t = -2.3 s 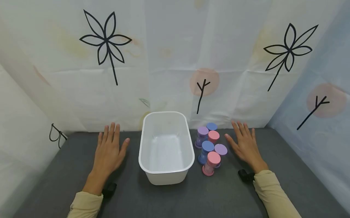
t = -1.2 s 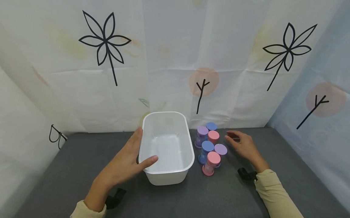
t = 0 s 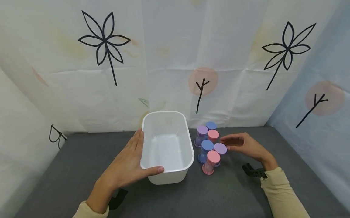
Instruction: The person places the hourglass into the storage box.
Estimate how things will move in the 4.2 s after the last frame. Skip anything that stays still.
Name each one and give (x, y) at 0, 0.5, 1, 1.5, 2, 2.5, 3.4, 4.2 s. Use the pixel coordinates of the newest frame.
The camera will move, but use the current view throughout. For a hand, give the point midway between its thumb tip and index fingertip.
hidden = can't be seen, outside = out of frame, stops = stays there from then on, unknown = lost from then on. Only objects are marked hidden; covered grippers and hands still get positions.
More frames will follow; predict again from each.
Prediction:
purple hourglass: (219, 153) (219, 153) (219, 153) (220, 153) (223, 151) (227, 145) (229, 130) (192, 115)
right hand: (223, 145) (223, 149) (220, 149) (220, 150) (225, 146) (230, 140) (232, 123) (192, 106)

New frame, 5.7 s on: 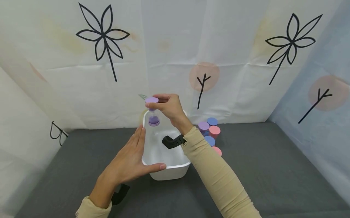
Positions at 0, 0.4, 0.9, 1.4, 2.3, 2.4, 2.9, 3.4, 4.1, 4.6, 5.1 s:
purple hourglass: (153, 112) (156, 117) (157, 124) (159, 127) (157, 129) stops
right hand: (148, 100) (150, 107) (151, 115) (153, 120) (152, 122) (152, 123) (153, 124) (153, 124) (153, 120) (151, 113) (162, 109)

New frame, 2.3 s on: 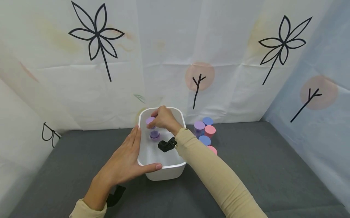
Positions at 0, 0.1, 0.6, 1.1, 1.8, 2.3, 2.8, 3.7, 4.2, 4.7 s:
right hand: (148, 123) (148, 123) (148, 124) (148, 124) (148, 120) (147, 113) (158, 109) (198, 129) (210, 144) (210, 154)

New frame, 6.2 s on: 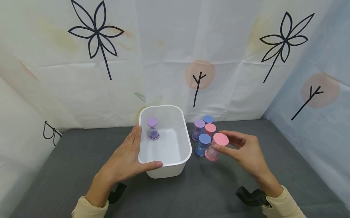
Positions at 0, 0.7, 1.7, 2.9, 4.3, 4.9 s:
pink hourglass: (217, 147) (197, 124) (158, 114) (154, 133) (155, 139) (154, 139)
right hand: (216, 141) (197, 115) (152, 105) (147, 125) (149, 134) (149, 135)

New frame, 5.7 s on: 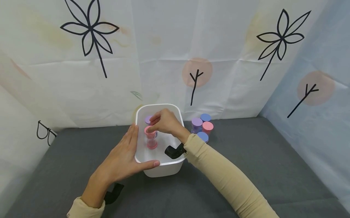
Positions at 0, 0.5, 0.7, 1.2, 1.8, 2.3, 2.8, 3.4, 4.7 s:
right hand: (146, 127) (146, 123) (147, 119) (168, 118) (199, 128) (199, 131) (199, 134) (199, 139) (201, 132)

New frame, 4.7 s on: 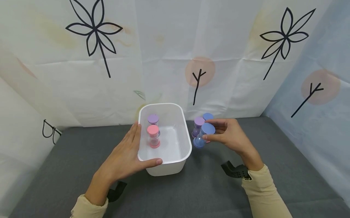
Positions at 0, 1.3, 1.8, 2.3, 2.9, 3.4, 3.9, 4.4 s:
blue hourglass: (203, 136) (202, 126) (170, 132) (157, 144) (155, 147) stops
right hand: (204, 131) (200, 121) (162, 125) (148, 141) (149, 143) (156, 136) (201, 119) (208, 127)

